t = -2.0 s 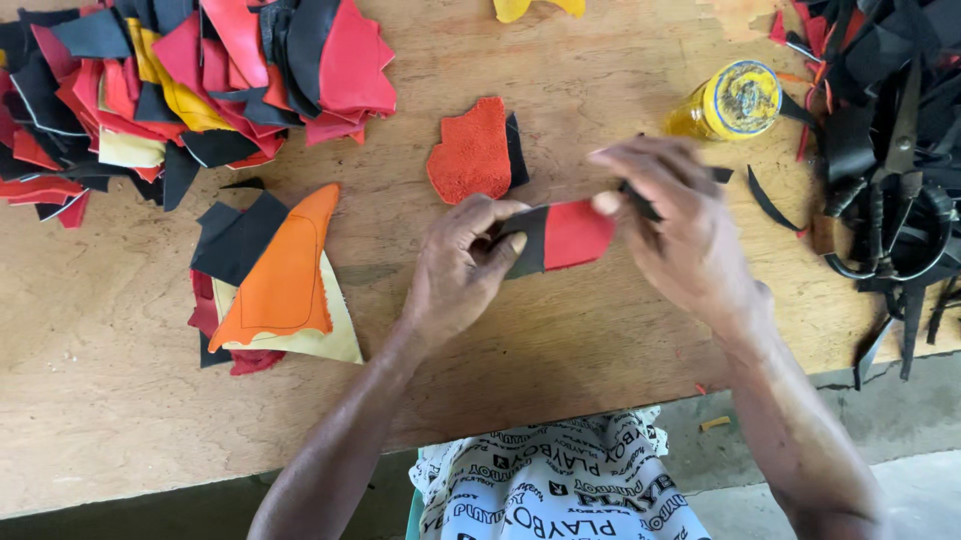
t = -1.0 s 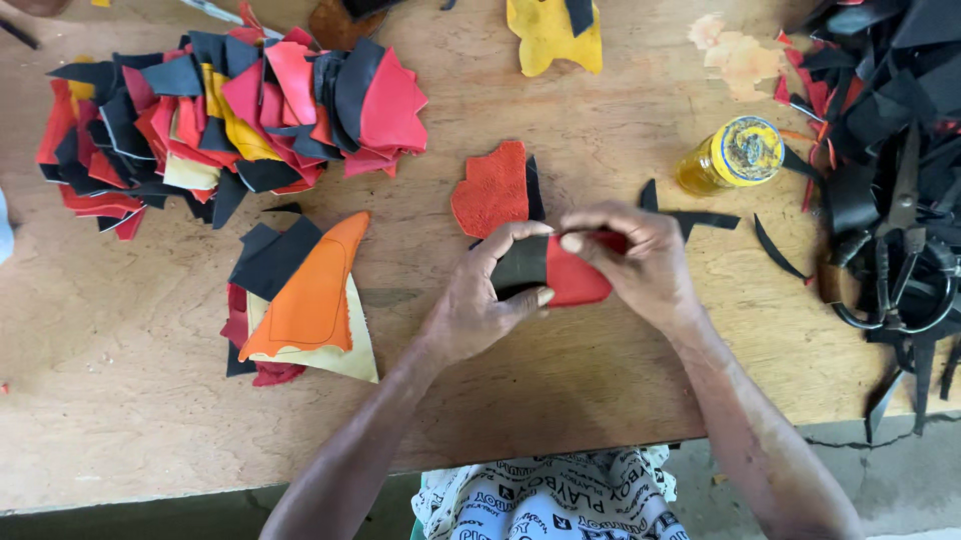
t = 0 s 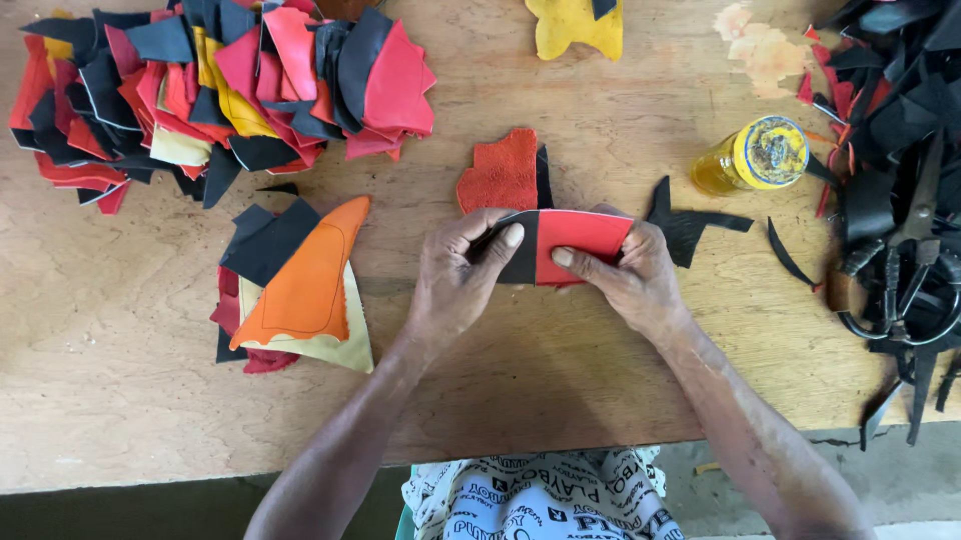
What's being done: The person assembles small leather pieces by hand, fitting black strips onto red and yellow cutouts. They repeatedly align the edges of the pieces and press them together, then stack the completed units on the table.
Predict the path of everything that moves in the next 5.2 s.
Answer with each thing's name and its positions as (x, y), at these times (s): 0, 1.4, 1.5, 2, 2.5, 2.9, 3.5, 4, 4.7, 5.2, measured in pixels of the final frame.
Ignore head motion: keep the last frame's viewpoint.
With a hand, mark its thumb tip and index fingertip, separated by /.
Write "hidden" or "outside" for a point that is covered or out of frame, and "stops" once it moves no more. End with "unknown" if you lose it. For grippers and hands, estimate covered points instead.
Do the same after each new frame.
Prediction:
red and black joined leather piece: (551, 246) (548, 242) (543, 238) (501, 197) (380, 91) (380, 74) stops
orange-red leather cutout: (500, 174) (500, 174) (500, 174) (500, 174) (500, 174) (500, 174) (528, 184) (521, 182) (497, 208) (484, 205)
black leather scrap with thin tail: (544, 179) (544, 179) (544, 179) (544, 179) (544, 179) (544, 179) (556, 183) (567, 187) (626, 182) (571, 202)
left hand: (521, 229)/(527, 222) (526, 240)/(520, 222) (523, 238)/(514, 223) (487, 207)/(470, 181) (437, 201)/(352, 142) (448, 208)/(403, 156) (530, 243)/(515, 189) (482, 235)/(503, 189) (471, 209)/(468, 188) (484, 219)/(476, 183)
right hand: (557, 254)/(551, 234) (591, 235)/(584, 196) (591, 233)/(591, 192) (549, 228)/(560, 200) (433, 105)/(430, 63) (453, 97)/(438, 73) (551, 216)/(556, 144) (578, 207)/(586, 142) (626, 179)/(633, 169) (581, 216)/(589, 189)

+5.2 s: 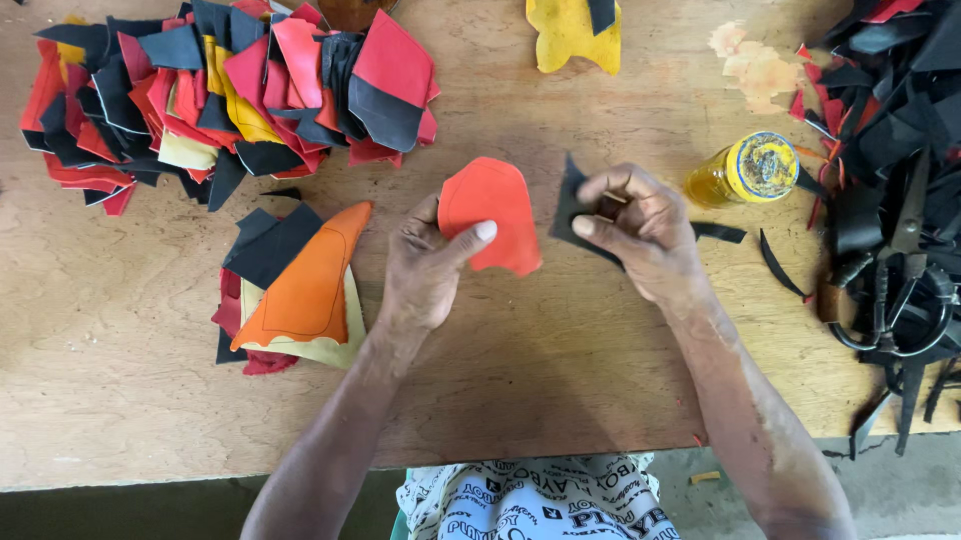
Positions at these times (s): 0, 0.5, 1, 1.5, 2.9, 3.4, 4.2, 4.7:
orange-red leather cutout: (490, 214) (484, 221) (474, 216) (471, 215) (480, 218) (479, 209) (495, 202) (558, 213)
black leather scrap with thin tail: (574, 212) (559, 220) (552, 213) (551, 215) (546, 232) (551, 221) (539, 275) (539, 275)
left hand: (487, 227)/(480, 191) (495, 231)/(486, 192) (488, 225)/(485, 186) (487, 225)/(486, 191) (495, 228)/(498, 207) (501, 232)/(490, 191) (516, 277)/(496, 196) (509, 265)/(492, 194)
right hand: (583, 225)/(591, 199) (564, 226)/(566, 190) (561, 226)/(556, 184) (568, 225)/(561, 185) (561, 237)/(551, 201) (567, 226)/(559, 195) (563, 242)/(570, 183) (562, 253)/(569, 181)

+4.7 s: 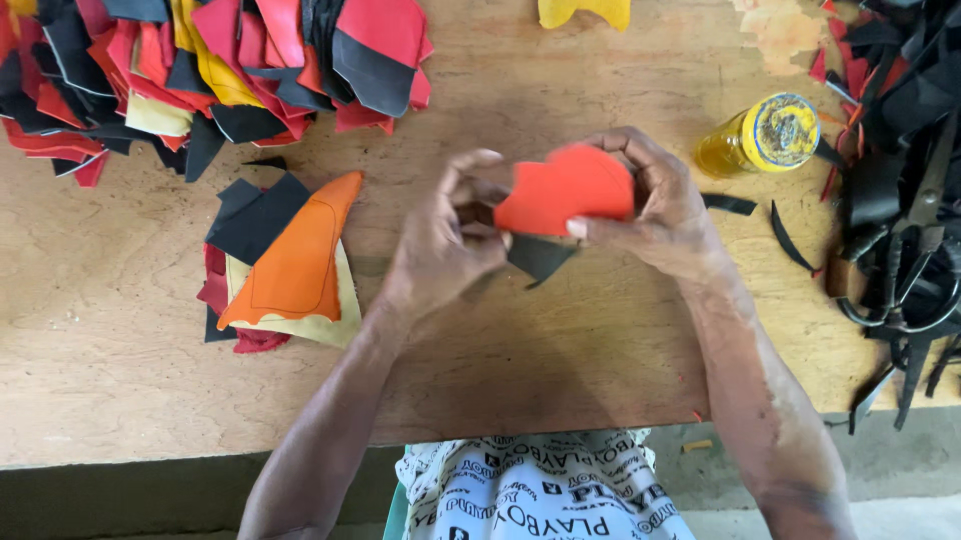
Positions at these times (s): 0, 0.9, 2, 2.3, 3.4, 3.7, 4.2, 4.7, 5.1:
orange-red leather cutout: (566, 191) (566, 217) (561, 230) (583, 211) (559, 223) (560, 223) (561, 228) (561, 237) (564, 242)
black leather scrap with thin tail: (538, 256) (514, 234) (504, 225) (482, 215) (501, 217) (501, 217) (504, 220) (508, 226) (511, 230)
left hand: (510, 245)/(493, 170) (508, 231)/(507, 200) (508, 212)/(480, 166) (494, 213)/(471, 167) (507, 212)/(489, 177) (507, 212)/(489, 176) (510, 216)/(494, 175) (513, 217)/(499, 176) (518, 221)/(501, 175)
right hand: (567, 233)/(576, 157) (563, 247)/(556, 198) (543, 213)/(547, 187) (573, 190)/(573, 167) (547, 209)/(556, 176) (546, 209)/(556, 174) (545, 212)/(555, 180) (539, 214)/(563, 208) (542, 213)/(574, 217)

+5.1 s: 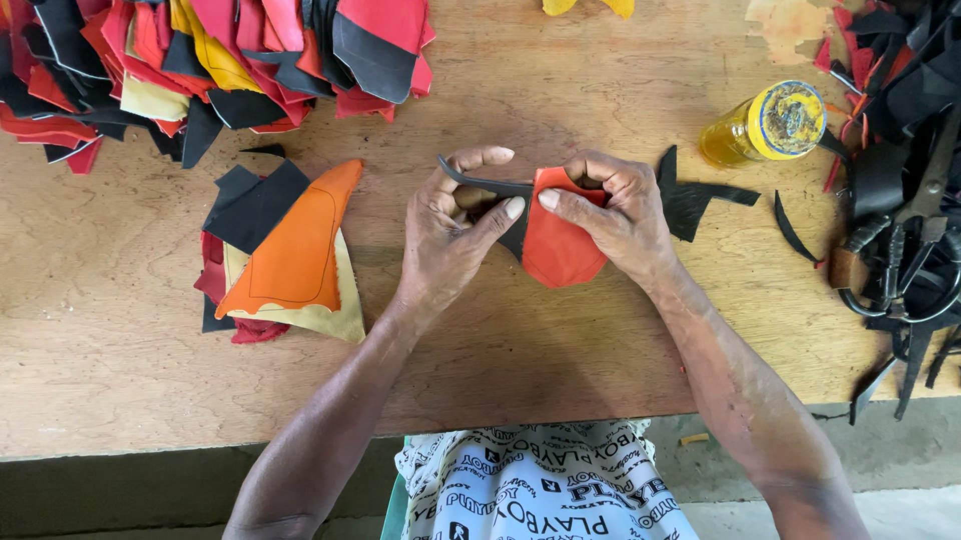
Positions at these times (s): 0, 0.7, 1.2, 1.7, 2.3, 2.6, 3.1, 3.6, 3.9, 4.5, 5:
orange-red leather cutout: (566, 226) (567, 227) (574, 226) (571, 230) (566, 239) (571, 231) (572, 234) (520, 152) (504, 183) (495, 190) (492, 189)
black leather scrap with thin tail: (512, 213) (514, 210) (516, 210) (518, 216) (519, 231) (519, 229) (529, 264) (552, 214) (552, 218) (564, 210) (562, 214)
left hand: (519, 205)/(502, 156) (524, 210)/(514, 173) (521, 211)/(515, 175) (523, 214)/(521, 186) (530, 218)/(530, 208) (528, 216)/(520, 180) (521, 234)/(525, 181) (523, 218)/(502, 167) (532, 223)/(526, 185) (524, 215)/(522, 198) (516, 209)/(514, 187)
right hand: (544, 196)/(577, 201) (544, 196)/(583, 204) (553, 212)/(553, 204) (543, 212)/(578, 212) (548, 210)/(565, 210) (542, 213)/(552, 192) (555, 239)/(555, 194) (557, 207)/(561, 163) (551, 229)/(553, 177) (553, 211)/(561, 186) (553, 207)/(572, 184)

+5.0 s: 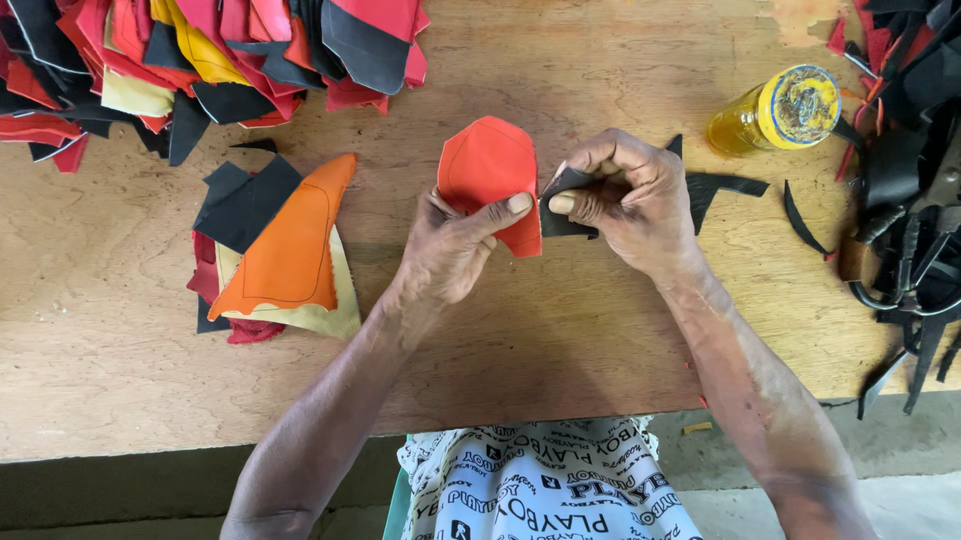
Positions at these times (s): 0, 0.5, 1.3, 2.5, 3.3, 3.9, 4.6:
orange-red leather cutout: (491, 180) (487, 178) (489, 183) (494, 197) (502, 200) (495, 206) (490, 204)
black leather scrap with thin tail: (563, 206) (561, 197) (560, 199) (560, 203) (567, 218) (560, 230) (555, 220)
left hand: (516, 201)/(513, 178) (520, 203)/(511, 174) (525, 202)/(517, 172) (504, 185)/(513, 169) (510, 196)/(516, 178) stops
right hand: (554, 199)/(574, 174) (558, 203)/(564, 169) (556, 199)/(563, 179) (553, 196)/(549, 161) (569, 188)/(564, 178) (563, 195)/(556, 193) (552, 197)/(551, 174)

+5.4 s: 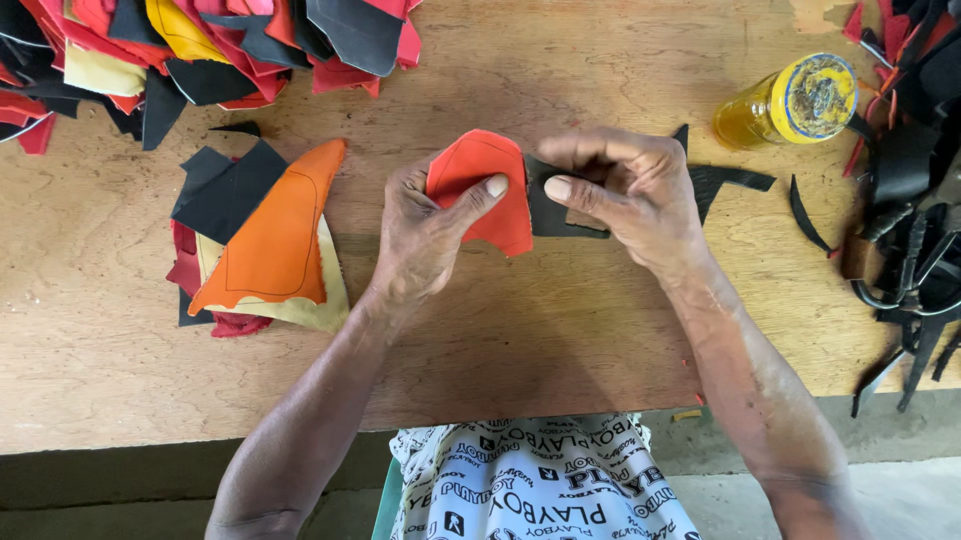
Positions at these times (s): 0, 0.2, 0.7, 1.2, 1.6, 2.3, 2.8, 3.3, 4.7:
black leather scrap with thin tail: (548, 202) (550, 207) (550, 210) (550, 212) (551, 214) (556, 218) (553, 220) stops
left hand: (501, 184)/(505, 166) (503, 185)/(507, 168) (505, 187)/(508, 166) (506, 187)/(508, 165) (508, 187)/(510, 166) (515, 194)/(517, 175) (514, 197)/(514, 160) (506, 195)/(513, 178) (520, 195)/(518, 180)
right hand: (552, 187)/(552, 148) (549, 188)/(558, 166) (550, 191)/(558, 168) (553, 191)/(559, 169) (551, 193)/(559, 172) (549, 186)/(561, 176) (543, 189)/(553, 183) (544, 188)/(553, 179) (543, 188)/(548, 187)

